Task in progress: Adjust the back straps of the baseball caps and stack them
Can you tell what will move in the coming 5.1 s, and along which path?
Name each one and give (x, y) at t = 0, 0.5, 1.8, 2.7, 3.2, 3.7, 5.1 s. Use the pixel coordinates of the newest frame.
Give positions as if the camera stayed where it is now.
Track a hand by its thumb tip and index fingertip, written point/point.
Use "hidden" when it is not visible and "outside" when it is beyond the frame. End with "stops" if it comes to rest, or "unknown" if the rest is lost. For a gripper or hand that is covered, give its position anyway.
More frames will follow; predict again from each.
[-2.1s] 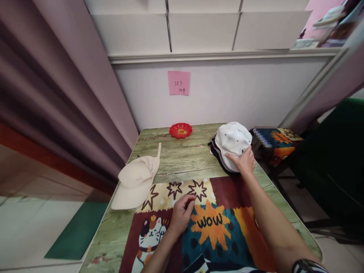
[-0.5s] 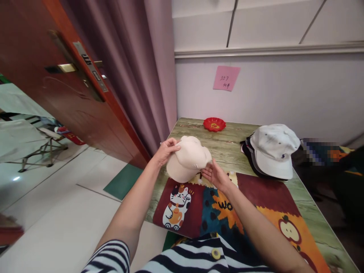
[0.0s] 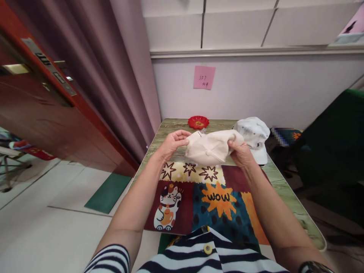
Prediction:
beige baseball cap: (210, 147) (208, 169) (217, 180) (209, 177) stops
left hand: (191, 143)/(191, 137) (185, 168)/(189, 167) (209, 173)/(209, 167) (202, 174)/(201, 168) (203, 176)/(202, 169) (204, 177)/(200, 174) (206, 178)/(203, 173)
right hand: (227, 142)/(228, 136) (229, 176)/(225, 172) (229, 174)/(228, 170) (212, 173)/(212, 174) (209, 174)/(209, 177) (210, 176)/(210, 177) (212, 178)/(212, 180)

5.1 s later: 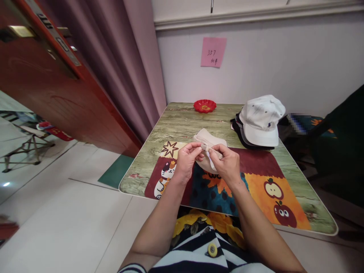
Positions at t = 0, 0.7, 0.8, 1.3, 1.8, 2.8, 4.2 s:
left hand: (204, 149)/(202, 145) (207, 148)/(206, 146) (205, 147)/(203, 146) (207, 149)/(206, 147) (204, 148)/(202, 148) (209, 146)/(205, 146) (204, 140)/(201, 140)
right hand: (211, 150)/(211, 154) (210, 150)/(210, 152) (210, 150)/(210, 152) (212, 152)/(212, 154) (212, 154)/(212, 156) (212, 147)/(211, 149) (223, 150)/(224, 151)

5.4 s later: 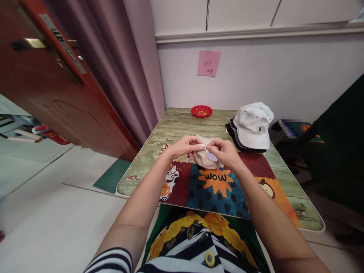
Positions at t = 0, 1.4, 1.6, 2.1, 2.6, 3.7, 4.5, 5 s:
beige baseball cap: (206, 154) (208, 151) (208, 151) (208, 152) (215, 140) (211, 156) (259, 88) (257, 120)
left hand: (207, 148)/(204, 149) (200, 150)/(193, 155) (197, 151)/(195, 149) (193, 155)/(195, 150) (189, 134)/(194, 133) (192, 145)/(201, 148) (200, 147)/(200, 154) (203, 151)/(202, 155)
right hand: (208, 148)/(208, 150) (218, 151)/(222, 156) (223, 152)/(221, 152) (223, 155)/(219, 147) (239, 132)/(234, 131) (229, 143)/(222, 139) (270, 119)/(273, 113) (268, 142)/(269, 139)

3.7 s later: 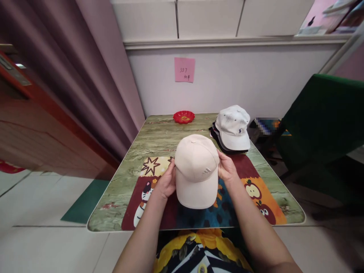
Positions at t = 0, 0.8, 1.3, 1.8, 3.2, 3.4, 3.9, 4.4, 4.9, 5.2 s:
beige baseball cap: (197, 168) (233, 97) (237, 125) (230, 123) stops
left hand: (177, 158)/(187, 159) (185, 159)/(187, 165) (189, 162)/(189, 166) (184, 161)/(185, 164) (179, 158)/(179, 161) (178, 158)/(179, 161) (179, 160)/(179, 162) (178, 160)/(178, 162) (188, 130)/(183, 107) (184, 128)/(179, 103)
right hand: (214, 150)/(207, 147) (248, 124)/(249, 117) (250, 143)/(250, 140) (247, 139)/(254, 140) (214, 123)/(221, 118) (221, 113)/(228, 108) (222, 136)/(246, 122) (221, 137)/(237, 125) (197, 129)/(201, 102) (204, 123)/(204, 98)

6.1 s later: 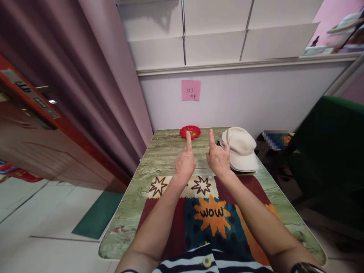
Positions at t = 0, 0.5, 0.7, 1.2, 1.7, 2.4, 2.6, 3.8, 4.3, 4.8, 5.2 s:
beige baseball cap: (241, 147) (241, 147) (241, 147) (241, 147) (241, 147) (242, 143) (241, 142) (218, 158) (200, 180) (204, 183) (202, 187)
left hand: (191, 156)/(187, 134) (191, 158)/(187, 136) (192, 158)/(187, 137) (194, 188)/(195, 189) (194, 187)/(194, 189) (193, 187)/(194, 190) (193, 187)/(194, 189) (189, 168)/(188, 164) (201, 173)/(200, 169) (201, 178)/(201, 170) (205, 175)/(200, 177)
right hand: (213, 152)/(212, 132) (213, 152)/(211, 133) (210, 153)/(211, 135) (206, 180)/(206, 174) (252, 169)/(252, 171) (265, 160)/(267, 164) (262, 155)/(263, 158) (229, 154)/(224, 149) (219, 163)/(217, 157) (208, 169)/(210, 175) (206, 171)/(208, 178)

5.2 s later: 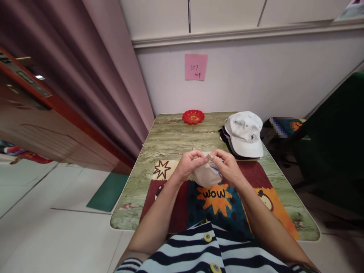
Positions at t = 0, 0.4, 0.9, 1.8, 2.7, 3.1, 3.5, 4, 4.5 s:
beige baseball cap: (206, 171) (203, 169) (197, 158) (169, 135) (152, 152) stops
white cap with small dark emblem: (245, 133) (245, 133) (245, 133) (245, 133) (245, 133) (245, 133) (244, 132) (249, 134) (219, 131)
left hand: (210, 159)/(204, 161) (195, 154)/(192, 155) (167, 122)/(172, 126) (155, 146)/(153, 140) (146, 163)/(135, 162) (189, 169)/(183, 160) (187, 170)/(185, 164) (197, 159)/(200, 162) (204, 134)/(203, 126)
right hand: (210, 155)/(212, 162) (232, 145)/(226, 152) (219, 158)/(213, 153) (206, 169)/(203, 169) (206, 170)/(203, 169) unknown

